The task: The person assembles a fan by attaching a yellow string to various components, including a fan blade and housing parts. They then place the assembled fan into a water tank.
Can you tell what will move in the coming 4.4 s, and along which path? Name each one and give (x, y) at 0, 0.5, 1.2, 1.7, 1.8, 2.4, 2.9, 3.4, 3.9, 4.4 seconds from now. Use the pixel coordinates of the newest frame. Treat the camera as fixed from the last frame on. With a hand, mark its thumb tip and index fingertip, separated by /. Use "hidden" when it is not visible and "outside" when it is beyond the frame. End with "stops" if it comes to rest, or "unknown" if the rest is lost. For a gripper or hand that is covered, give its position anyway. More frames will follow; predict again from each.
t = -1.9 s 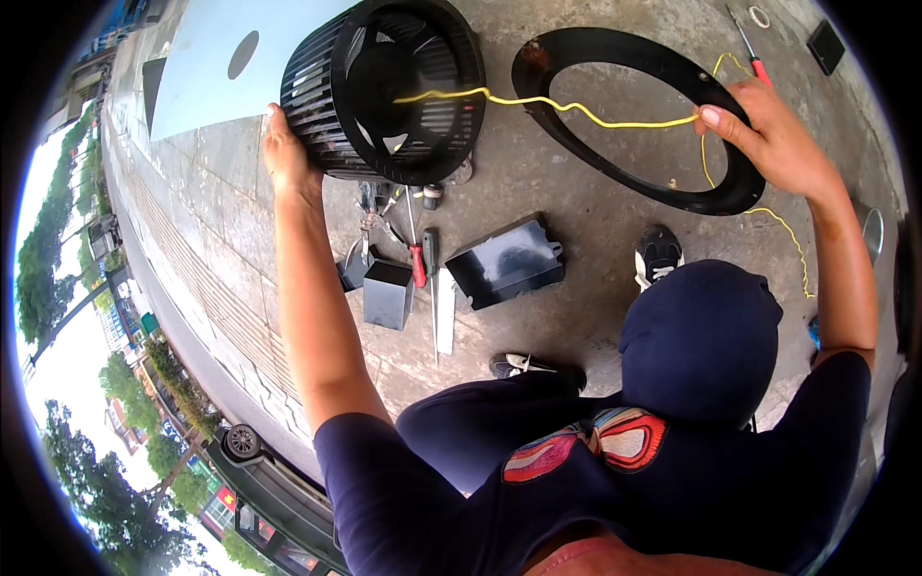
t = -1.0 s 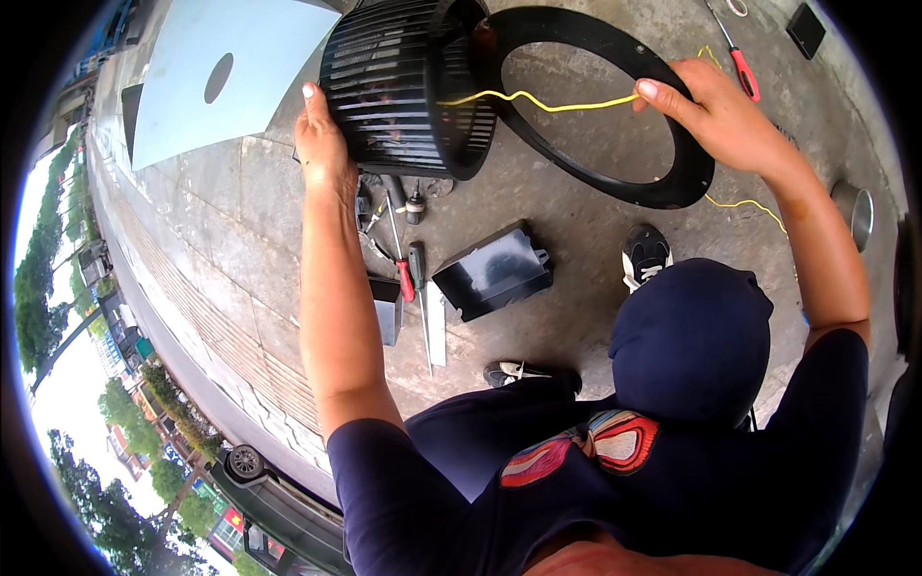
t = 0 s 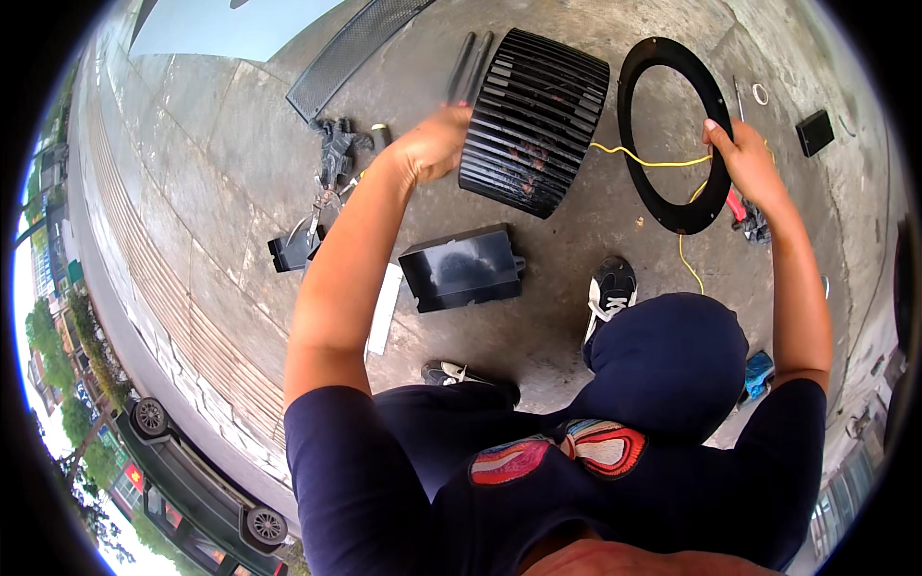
black slatted fan wheel: (533, 122) (549, 107) (558, 73) (580, 63) (597, 64) (637, 74) (668, 74) stops
flat black ring: (674, 135) (677, 149) (653, 165) (660, 153) stops
yellow string: (655, 163) (655, 173) (370, 103) (414, 118) (428, 86) (482, 47) (488, 62) (489, 126) (473, 85) (498, 107)
black notched metal housing: (328, 281) (328, 281) (328, 281) (328, 281) (330, 281) (344, 290) (351, 308) (325, 237) (431, 146) (495, 157)
left hand: (497, 133)/(509, 124) (501, 118)/(512, 108) (197, 146)/(196, 125) (315, 298)/(299, 282) (317, 294)/(306, 277) (322, 291)/(327, 280) (327, 287)/(333, 286) (291, 209)/(303, 217) (478, 160)/(469, 156) (304, 259)/(314, 274)
right hand: (708, 122)/(716, 142) (691, 128)/(698, 144) (390, 102)/(401, 92) (478, 109)/(499, 105) (509, 95)/(534, 94) (554, 87)/(571, 89) (551, 98)/(565, 100) (557, 152)/(571, 147) (540, 117)/(559, 118) (560, 131)/(569, 126)

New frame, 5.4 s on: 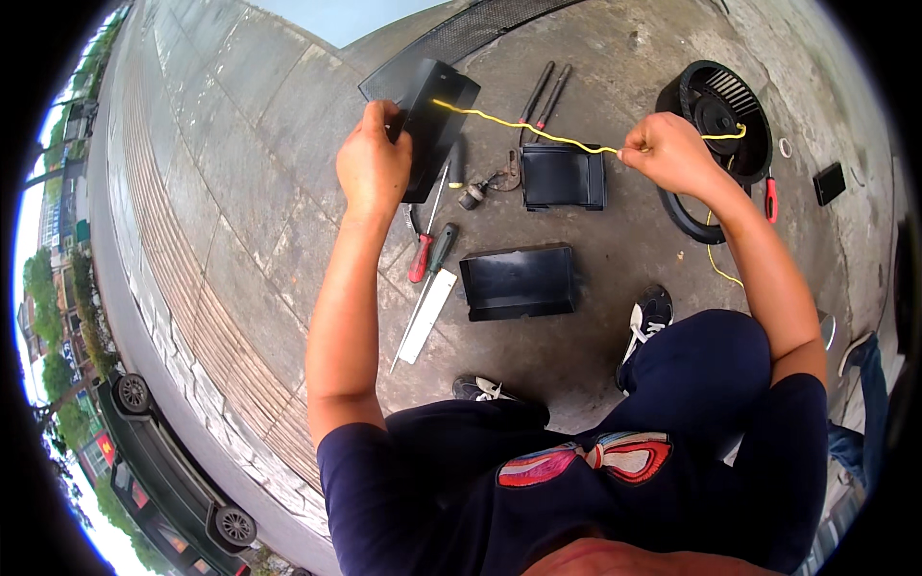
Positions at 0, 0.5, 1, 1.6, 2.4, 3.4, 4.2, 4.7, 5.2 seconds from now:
yellow string: (576, 143) (575, 129) (574, 125) (608, 57) (704, 53) (697, 83) (697, 83) (525, 65) (549, 66)
shallow black metal cover: (429, 127) (437, 122) (448, 97) (622, 87) (655, 58) (617, 89) (604, 106) stops
long narrow black metal box: (828, 183) (828, 183) (828, 183) (828, 183) (828, 183) (827, 186) outside (469, 97) (473, 104)
left hand: (397, 131)/(390, 113) (407, 127)/(398, 108) (425, 133)/(430, 110) (593, 120)/(603, 102) (675, 70)/(687, 48) (686, 147)/(689, 116) (649, 21)/(592, 21) (487, 124)/(474, 109) (486, 141)/(471, 119)
right hand: (630, 155)/(640, 157) (640, 142)/(649, 150) (628, 139)/(643, 147) (655, 86)/(666, 66) (794, 96)/(799, 77) (815, 176)/(825, 196) (604, 22)/(580, 5) (532, 52)/(537, 38) (549, 44)/(550, 49)

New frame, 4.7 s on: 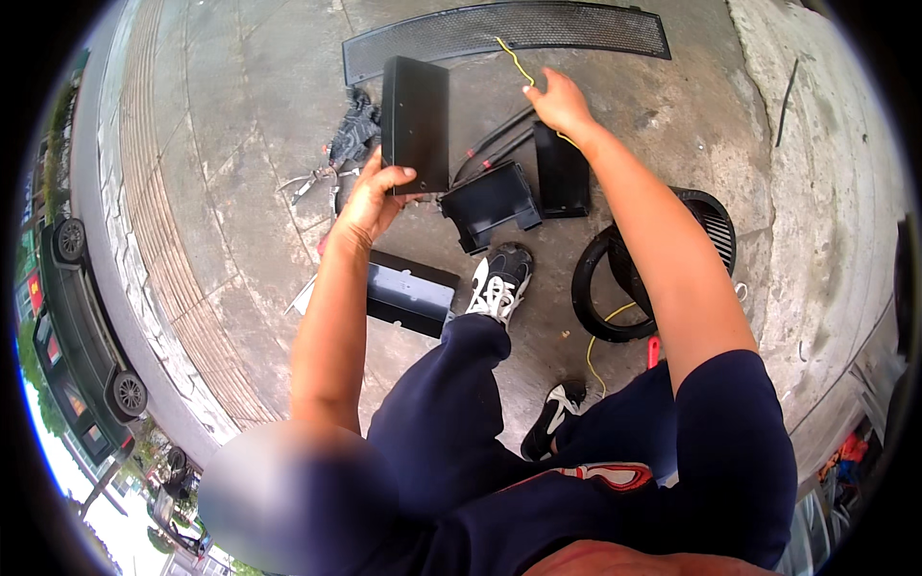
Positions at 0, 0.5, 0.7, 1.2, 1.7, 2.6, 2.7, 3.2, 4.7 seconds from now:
yellow string: (530, 79) (555, 90) (575, 122) (607, 117) (602, 121) (618, 155) (615, 156) (683, 138) (768, 224)
long narrow black metal box: (415, 125) (416, 134) (424, 119) (484, 87) (478, 88) (592, 181) (587, 187) (652, 179) (738, 180)
long black mesh strip: (507, 29) (507, 29) (507, 29) (507, 29) (507, 29) (507, 29) (507, 29) (507, 29) (525, 2)
left hand: (409, 172)/(415, 139) (401, 189)/(408, 148) (404, 185)/(411, 135) (462, 175)/(474, 122) (464, 166)/(474, 116) (551, 224)/(606, 192) (555, 228)/(613, 200) (577, 230)/(649, 204) (518, 0)/outside
right hand: (524, 86)/(543, 71) (550, 85)/(549, 89) (583, 124)/(579, 130) (649, 155)/(650, 157) (651, 159)/(658, 168) (652, 138)/(650, 127) (638, 152)/(638, 132) outside (830, 242)/(816, 234)

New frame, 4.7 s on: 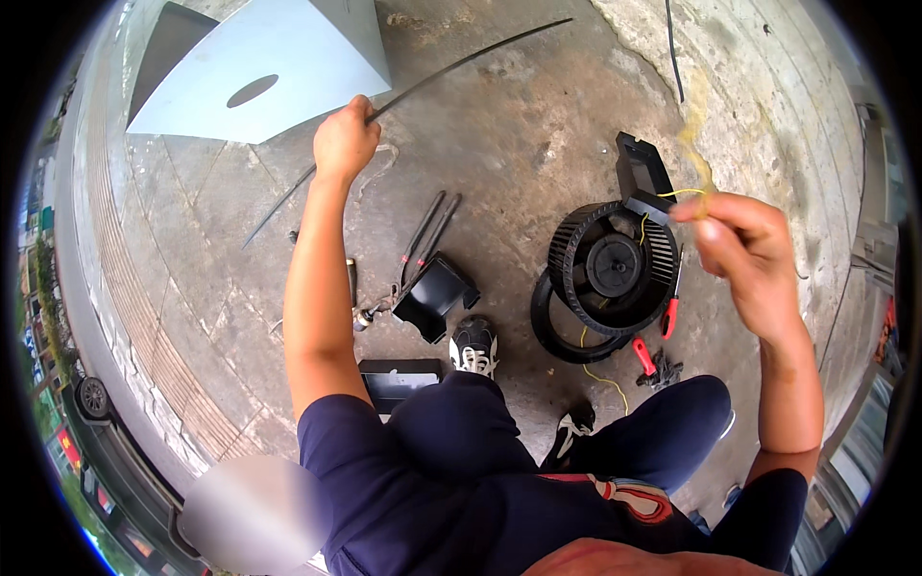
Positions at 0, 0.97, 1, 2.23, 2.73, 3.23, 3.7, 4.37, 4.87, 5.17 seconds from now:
yellow string: (684, 193) (473, 183) (473, 178) hidden hidden (643, 192) (737, 146) (725, 246) (700, 331) (525, 260)
black notched metal housing: (435, 297) (435, 297) (435, 297) (435, 297) (435, 297) (435, 297) (435, 297) (435, 297) (432, 274) (380, 302)
long black mesh strip: (389, 104) (418, 138) (419, 137) (295, 247) (337, 163) (415, 52) outside (571, 105) (592, 192) (591, 185)
left hand: (369, 124)/(363, 117) (361, 216)/(348, 216) (361, 216)/(348, 215) (437, 179)/(442, 182) unknown
right hand: (695, 225)/(679, 223) (504, 208)/(503, 206) (504, 208)/(502, 205) unknown

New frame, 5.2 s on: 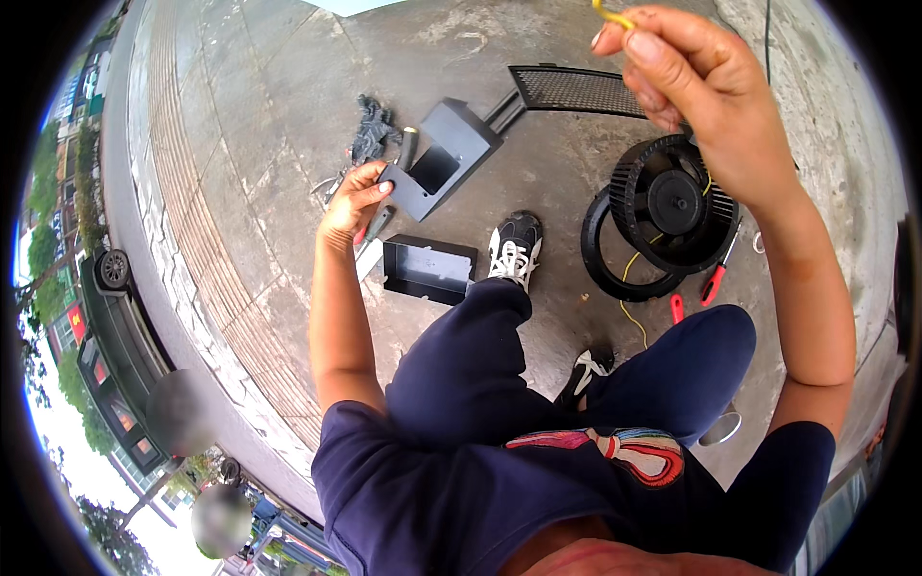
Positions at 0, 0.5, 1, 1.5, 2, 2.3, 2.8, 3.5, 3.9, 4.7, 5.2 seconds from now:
yellow string: (617, 19) (500, 164) (476, 137) (680, 127) (520, 74) (533, 53) (561, 99) (564, 37) (588, 34) (570, 29) (674, 65)
black notched metal housing: (439, 157) (422, 88) (419, 82) (463, 88) (423, 32) (437, 9) (493, 23) outside outside (584, 42) outside
left hand: (391, 186)/(398, 175) (392, 134)/(396, 123) (407, 124)/(404, 109) (465, 93)/(460, 76) (489, 81)/(479, 65) (497, 56)/(473, 36) (512, 57)/(502, 43) (533, 5)/outside (580, 36)/(577, 14) outside/(575, 13) outside
right hand: (626, 37)/(606, 57) (527, 165)/(537, 170) (504, 135)/(513, 144) (490, 74)/(501, 72) (541, 96)/(554, 104) (548, 75)/(559, 80) (587, 112)/(606, 115) (589, 51)/(600, 54) (601, 39)/(608, 29) (619, 52)/(628, 41) (776, 223)/(771, 212)

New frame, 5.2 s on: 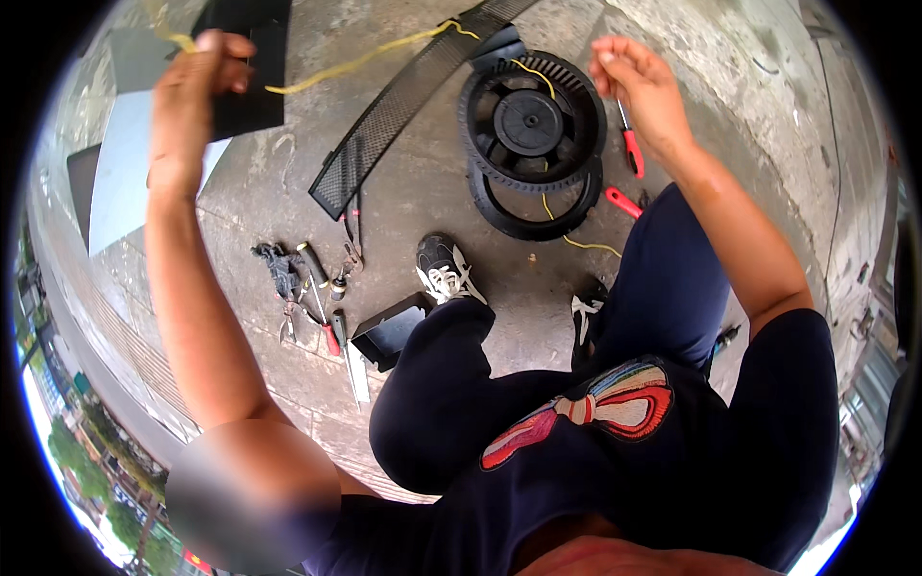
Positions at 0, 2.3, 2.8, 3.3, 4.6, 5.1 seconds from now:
black slatted fan wheel: (530, 122) (419, 68) hidden hidden (426, 53) (432, 74)
flat black ring: (533, 187) (475, 65) hidden hidden (478, 42) (488, 74)
yellow string: (353, 62) outside hidden hidden (319, 6) outside
black notched metal housing: (242, 65) (305, 48) hidden hidden (335, 69) (359, 44)
long black mesh strip: (411, 94) outside hidden hidden outside (386, 2)
left hand: (196, 38)/(231, 49) outside unknown
right hand: (601, 64)/(588, 59) outside unknown

